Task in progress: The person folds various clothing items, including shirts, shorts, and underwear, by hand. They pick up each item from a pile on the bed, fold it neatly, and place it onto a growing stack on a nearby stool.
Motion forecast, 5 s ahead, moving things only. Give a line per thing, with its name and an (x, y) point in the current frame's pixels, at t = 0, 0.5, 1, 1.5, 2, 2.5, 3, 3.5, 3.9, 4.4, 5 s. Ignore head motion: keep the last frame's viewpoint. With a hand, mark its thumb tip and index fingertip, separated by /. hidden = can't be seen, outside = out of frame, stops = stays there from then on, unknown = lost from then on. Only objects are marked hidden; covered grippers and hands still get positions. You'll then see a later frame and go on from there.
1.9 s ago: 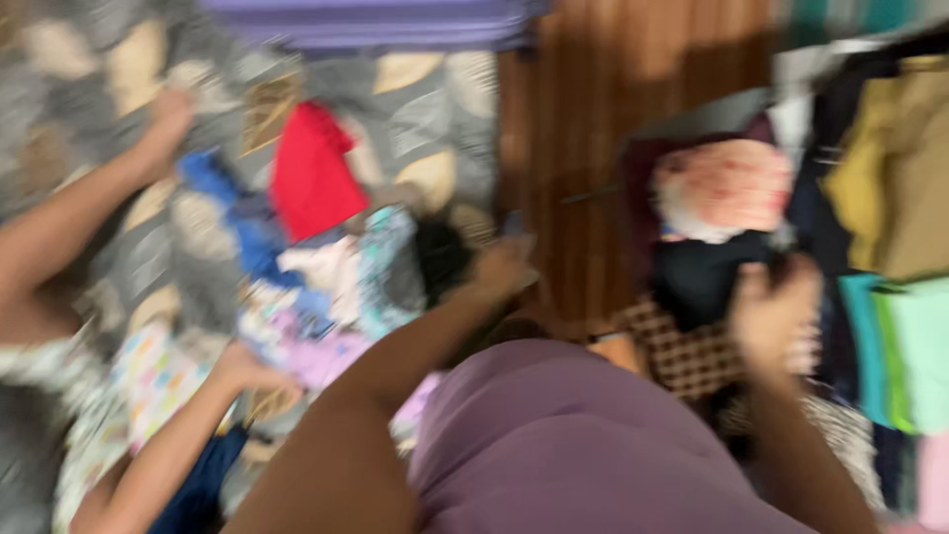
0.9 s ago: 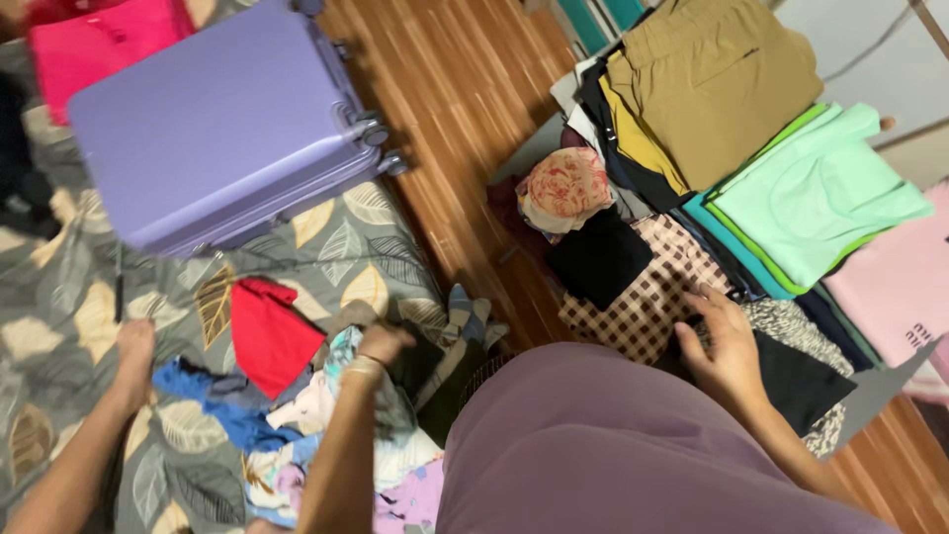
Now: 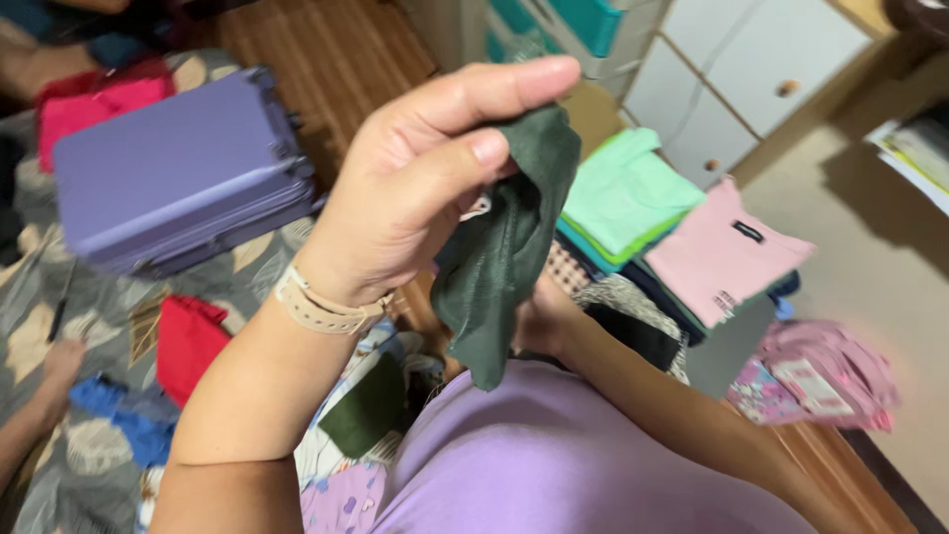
dark green underwear: (501, 252) (705, 177) (657, 76) (510, 26) (568, 30) outside outside outside outside outside (503, 96)
left hand: (499, 136)/(541, 80) (667, 257)/(741, 123) outside outside outside/(506, 7) outside outside outside (599, 52)/outside (497, 13)/(554, 46) (518, 142)/(548, 158)
right hand: (512, 239)/(464, 257) (734, 143)/(702, 123) (710, 172)/(707, 140) (636, 235)/(642, 239) (855, 114)/(889, 106) (903, 108)/outside (452, 183)/(494, 193) (670, 15)/outside outside/(673, 24) outside (511, 179)/(533, 141)

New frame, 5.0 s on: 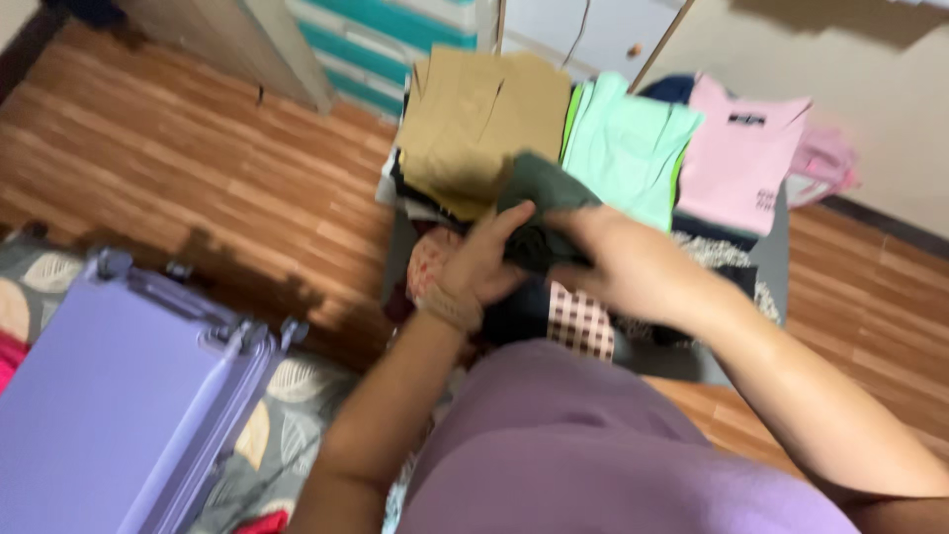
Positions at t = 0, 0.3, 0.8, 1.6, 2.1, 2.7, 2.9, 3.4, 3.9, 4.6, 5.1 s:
dark green underwear: (541, 205) (537, 260) (526, 255) (489, 299) (503, 325) stops
light blue floral underwear: (397, 497) (397, 497) (397, 497) (397, 497) (399, 504) (361, 496) (357, 492) (336, 518) outside (770, 391) outside
left hand: (522, 201)/(548, 189) (511, 241)/(546, 214) (502, 228)/(514, 197) (425, 289)/(423, 271) (371, 520)/(357, 525) (393, 462)/(390, 454) (383, 466)/(379, 465) (364, 496)/(351, 484) (565, 471)/(576, 416) (729, 372)/(731, 332) (643, 149)/(632, 135)
right hand: (570, 263)/(560, 205) (573, 223)/(557, 204) (578, 249)/(564, 239) (513, 326)/(507, 287) (505, 340)/(489, 293) (494, 322)/(478, 276) (493, 316)/(481, 271) (491, 325)/(477, 283) (546, 443)/(469, 377) (706, 300)/(687, 283) (921, 131)/(887, 135)

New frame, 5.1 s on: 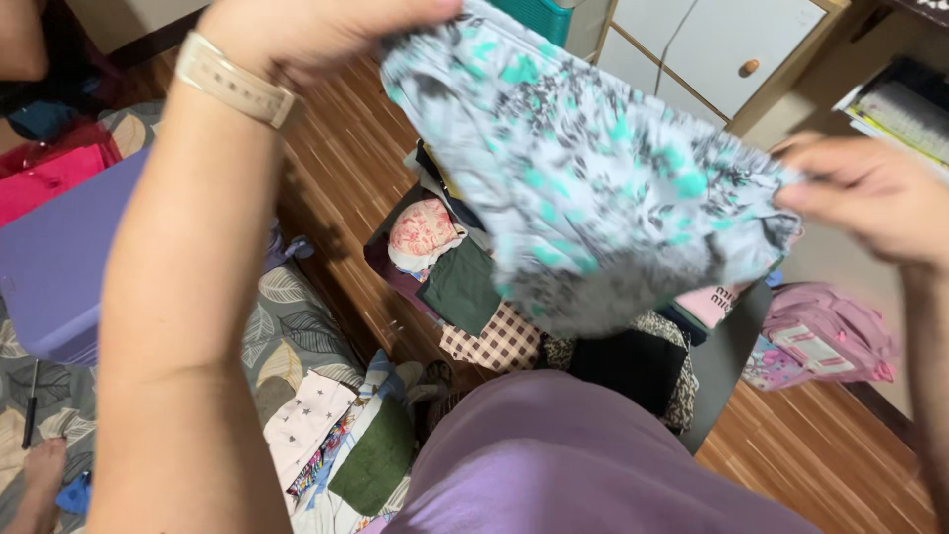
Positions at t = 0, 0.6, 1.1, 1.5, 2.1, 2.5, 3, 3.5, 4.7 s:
light blue floral underwear: (586, 185) (522, 106) (310, 119) (403, 92) (673, 153) (683, 125) (673, 189) (587, 200) (523, 307)
left hand: (456, 17)/(466, 22) (439, 19)/(395, 18) outside outside (656, 57)/(651, 33) (701, 196)/(689, 173) (542, 172)/(616, 178) (550, 203)/(582, 203) (257, 453)/(240, 456)
right hand: (777, 201)/(754, 198) (720, 118)/(737, 114) (384, 276)/(393, 262) (527, 225)/(514, 177) (752, 116)/(795, 76) (698, 95)/(677, 103) (732, 122)/(695, 106) (573, 248)/(572, 202) (523, 331)/(534, 293)

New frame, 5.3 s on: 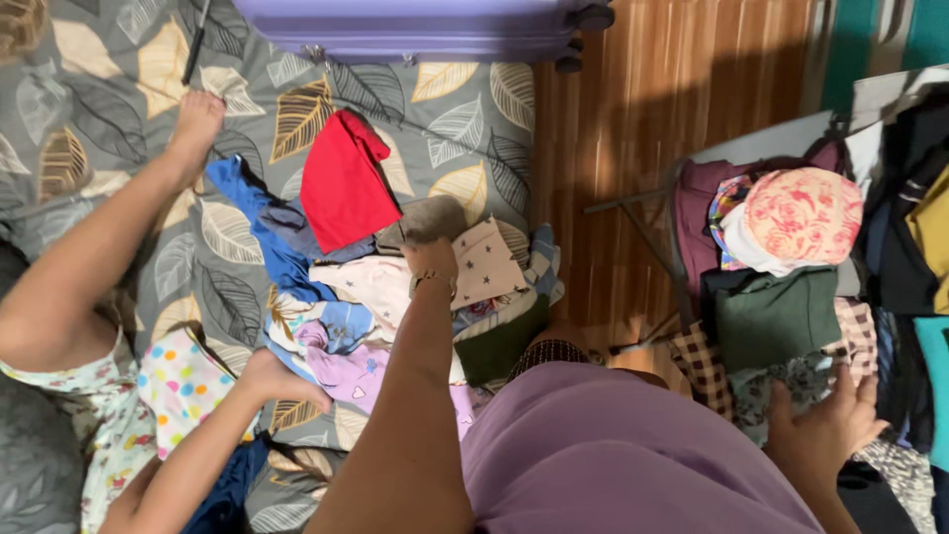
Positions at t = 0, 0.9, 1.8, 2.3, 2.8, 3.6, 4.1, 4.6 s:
pale pink star-print top: (445, 274) outside outside outside outside outside outside outside
left hand: (447, 266)/(439, 246) outside outside outside outside outside outside outside
right hand: (772, 393)/(844, 370) outside outside outside outside outside outside outside

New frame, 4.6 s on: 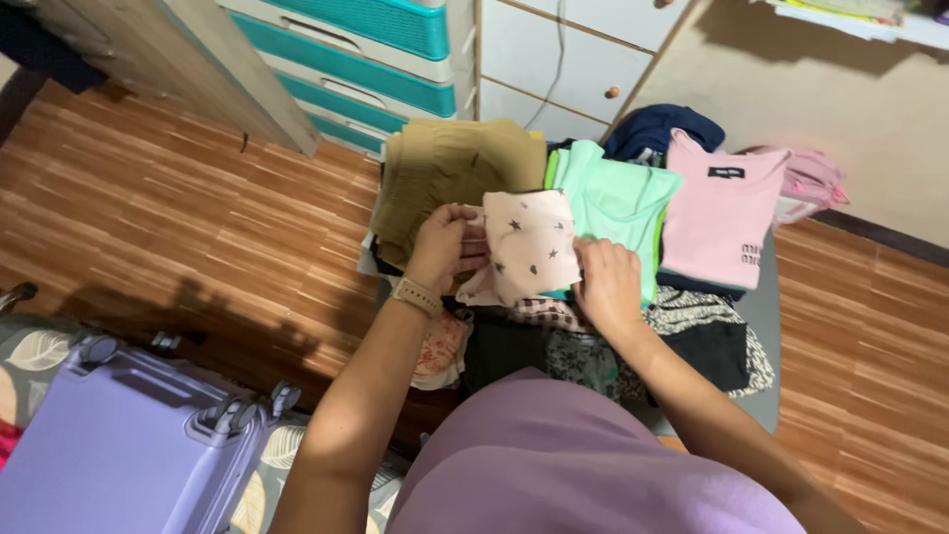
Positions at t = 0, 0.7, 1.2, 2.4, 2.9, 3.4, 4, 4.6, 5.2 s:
pale pink star-print top: (526, 246) (567, 247) (620, 248) (656, 204) (746, 74) (660, 59) (546, 203) (553, 222) (542, 225)
left hand: (471, 220)/(480, 215) (524, 288)/(520, 244) (493, 287)/(489, 283) (492, 147)/(482, 145) outside outside (410, 210)/(394, 209) (458, 154)/(455, 120) (448, 164)/(448, 133)
right hand: (576, 279)/(574, 238) (641, 251)/(685, 220) (751, 250)/(746, 240) (829, 170)/(858, 135) outside (945, 92)/outside (701, 234)/(706, 210) (643, 165)/(649, 148) (602, 171)/(596, 160)

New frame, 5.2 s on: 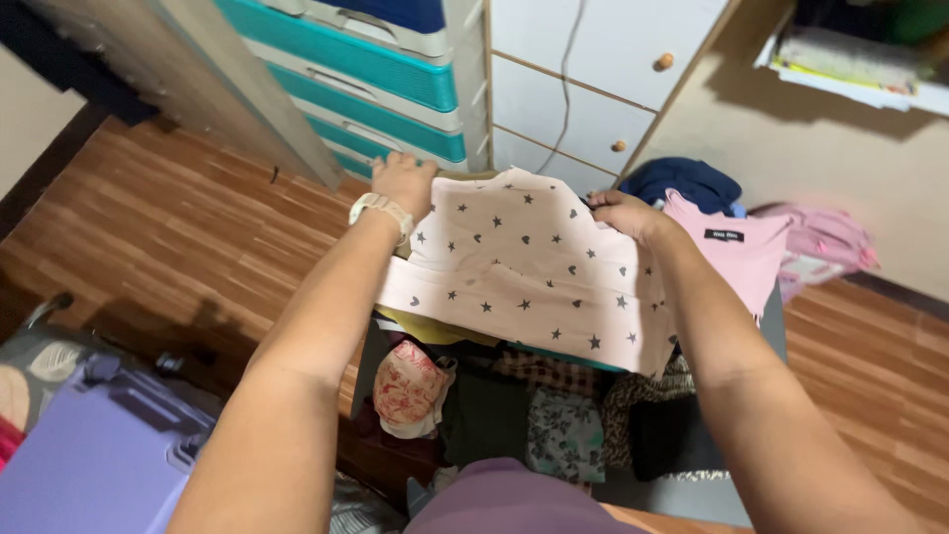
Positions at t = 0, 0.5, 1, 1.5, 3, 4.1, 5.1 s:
pale pink star-print top: (526, 267) (521, 268) (528, 267) (520, 283) (488, 267) (443, 250) (454, 246)
left hand: (431, 204)/(432, 174) (392, 193)/(399, 181) (397, 205)/(401, 193) (385, 209)/(394, 204) (580, 261)/(586, 261) (404, 240)/(414, 213) (447, 272)/(432, 232)
right hand: (590, 215)/(587, 204) (644, 205)/(640, 203) (612, 216)/(626, 207) (671, 319)/(673, 315) (585, 278)/(605, 253) (498, 240)/(498, 245) (464, 233)/(467, 216)

